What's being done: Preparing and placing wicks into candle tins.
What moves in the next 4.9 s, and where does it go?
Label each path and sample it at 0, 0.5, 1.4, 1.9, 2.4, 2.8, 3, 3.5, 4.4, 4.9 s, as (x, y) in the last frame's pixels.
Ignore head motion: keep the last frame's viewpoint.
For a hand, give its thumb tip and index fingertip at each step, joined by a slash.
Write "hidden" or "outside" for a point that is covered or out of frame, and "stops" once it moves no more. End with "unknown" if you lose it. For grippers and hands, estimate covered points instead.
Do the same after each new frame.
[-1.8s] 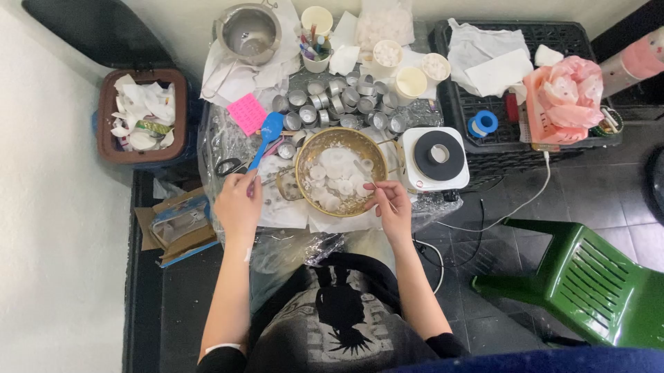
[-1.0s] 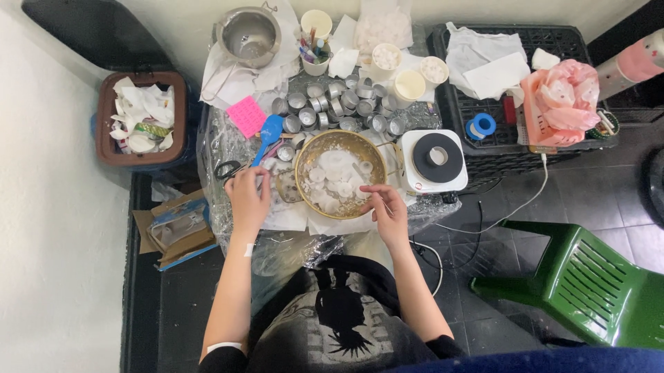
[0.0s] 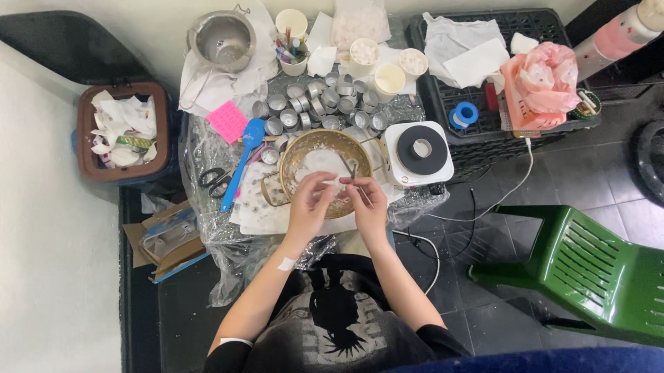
small aluminium candle tin: (422, 148) (422, 148) (422, 148) (422, 148) (417, 150) (335, 180) (319, 189) (318, 185) (324, 172) (326, 171)
metal tweezers: (355, 176) (346, 180) (431, 172) (433, 162) (430, 163) (353, 182) (336, 183) (336, 176) (342, 171) (343, 171)
thin flat metal blade: (344, 166) (321, 169) (319, 168) (320, 169) (318, 170) hidden hidden hidden hidden hidden
left hand: (331, 188)/(332, 176) (327, 179)/(337, 179) (308, 183)/(309, 168) (309, 185)/(310, 174) (308, 184)/(308, 173) (286, 181)/(284, 169) stops
right hand: (350, 187)/(350, 184) (339, 193)/(339, 186) (432, 176)/(437, 172) (436, 165)/(436, 162) (433, 165)/(433, 163) (358, 182)/(358, 177) (339, 182)/(340, 180) (342, 175)/(339, 176) (352, 169)/(350, 172) (353, 169)/(352, 172)

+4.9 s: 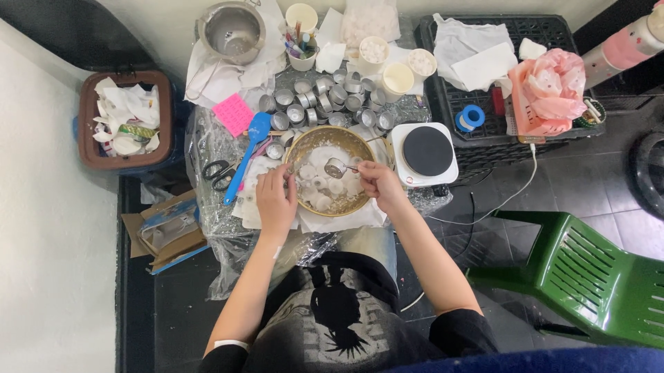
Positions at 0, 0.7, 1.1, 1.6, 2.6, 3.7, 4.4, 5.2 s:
small aluminium candle tin: (334, 168) (334, 169) (334, 169) (338, 163) (337, 169) (356, 116) (344, 116) (342, 115)
metal tweezers: (352, 169) (352, 169) (352, 168) (355, 162) (354, 168) (369, 116) (361, 112) (350, 155)
left hand: (291, 178)/(289, 166) (293, 178)/(290, 167) (293, 178)/(291, 167) (293, 178)/(291, 167) (293, 178)/(292, 167) (295, 180)/(292, 171) (295, 179)/(293, 168) (316, 163)/(310, 140)
right hand: (362, 167)/(361, 170) (362, 167)/(362, 171) (362, 167)/(362, 171) (364, 165)/(359, 168) (363, 166)/(360, 171) (368, 115)/(371, 115) (362, 113)/(366, 112) (327, 165)/(339, 170)

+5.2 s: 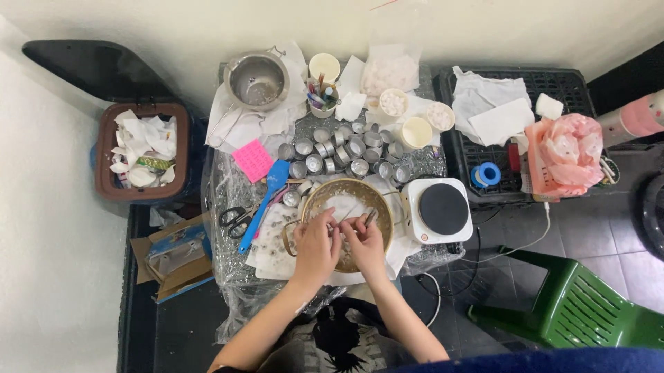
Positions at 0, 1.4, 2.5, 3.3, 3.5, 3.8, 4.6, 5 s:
small aluminium candle tin: (304, 147) (304, 147) (323, 131) (351, 247) (357, 250) (344, 243) (330, 239) (330, 243)
metal tweezers: (369, 219) (392, 217) (390, 224) (388, 240) (391, 242) (395, 240) (386, 250) (384, 252)
thin flat metal blade: (343, 218) (364, 206) (359, 214) (366, 224) (368, 226) (372, 230) (361, 234) (358, 234)
left hand: (337, 232)/(334, 210) (310, 187)/(315, 170) (318, 125)/(320, 119) (342, 246)/(341, 226) (342, 251)/(338, 222) (340, 251)/(335, 218) (328, 252)/(330, 226) (327, 257)/(329, 233)
right hand: (346, 226)/(357, 233) (368, 224)/(383, 231) (367, 229)/(381, 237) (353, 256)/(376, 251) (353, 257)/(376, 252) (360, 253)/(378, 253) (366, 249)/(375, 257) (363, 247)/(373, 259)

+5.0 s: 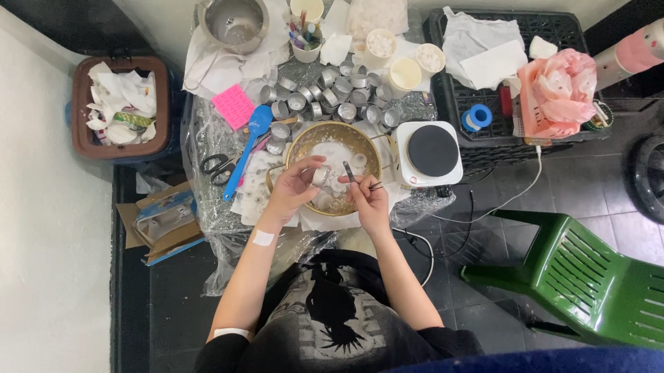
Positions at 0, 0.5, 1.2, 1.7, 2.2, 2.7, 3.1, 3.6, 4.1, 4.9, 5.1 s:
small aluminium candle tin: (320, 176) (326, 179) (330, 177) (329, 174) (330, 174) stops
metal tweezers: (376, 186) (375, 188) (372, 178) (387, 175) (385, 175) (385, 175) (385, 176) (390, 174) stops
left hand: (318, 191)/(318, 167) (322, 194)/(319, 158) (330, 193)/(333, 161) (332, 188)/(319, 153) (333, 188)/(321, 155) (335, 190)/(324, 161) stops
right hand: (354, 184)/(365, 194) (353, 185)/(363, 195) (345, 182)/(360, 188) (358, 180)/(368, 181) (349, 184)/(366, 184) (350, 185)/(367, 185) stops

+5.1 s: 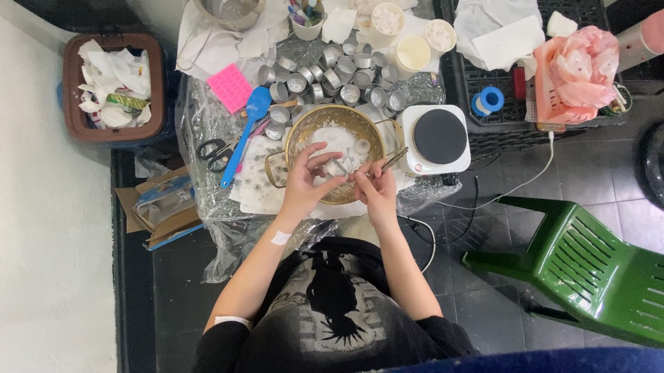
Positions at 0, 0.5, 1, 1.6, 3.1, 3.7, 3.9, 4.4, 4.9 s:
small aluminium candle tin: (335, 168) (379, 151) (414, 146) (450, 140) stops
metal tweezers: (393, 160) (385, 152) (378, 145) (390, 155) (361, 165) (370, 174) (393, 168) (400, 181) (405, 184)
thin flat metal blade: (350, 162) (348, 159) (347, 158) (350, 152) (344, 153) (351, 155) (353, 163) (379, 171) (375, 176)
left hand: (341, 182)/(326, 146) (384, 168)/(372, 134) (450, 139)/(461, 120) (342, 168)/(347, 164) (334, 170)/(328, 154) (342, 170)/(343, 164) (343, 169)/(344, 156) (335, 167)/(323, 142) (335, 167)/(318, 140)
right hand: (360, 173)/(376, 175) (355, 168)/(363, 155) (351, 168)/(365, 167) (354, 168)/(368, 171) (363, 177)/(362, 166) (348, 185)/(360, 185) (358, 179)/(377, 181) (389, 184)/(400, 191) (387, 186)/(399, 194)

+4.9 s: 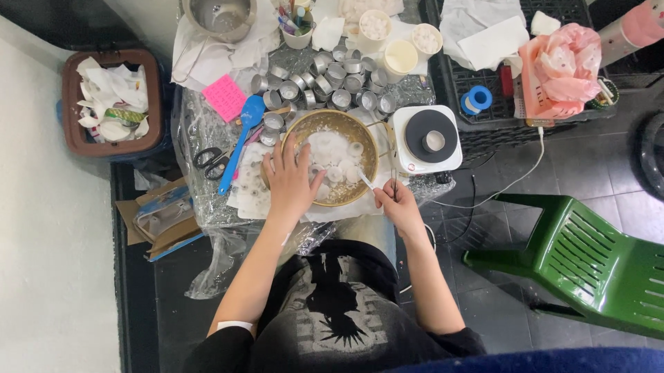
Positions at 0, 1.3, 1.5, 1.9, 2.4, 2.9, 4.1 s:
metal tweezers: (394, 186) (397, 187) (400, 191) (408, 195) (393, 182) (373, 194) (382, 190)
thin flat metal blade: (365, 180) (372, 177) (373, 180) (386, 186) (366, 181) (355, 180) (356, 180)
left hand: (324, 172)/(306, 147) (322, 171)/(310, 149) (322, 171)/(309, 149) (321, 171)/(310, 149) (342, 184)/(330, 162) (357, 189)/(333, 162) (326, 180)/(332, 172)
right hand: (377, 190)/(389, 197) (383, 187)/(395, 197) (383, 188)/(395, 198) (392, 195)/(406, 204) (375, 190)/(387, 198) (366, 196)/(371, 201) (364, 195)/(375, 203)

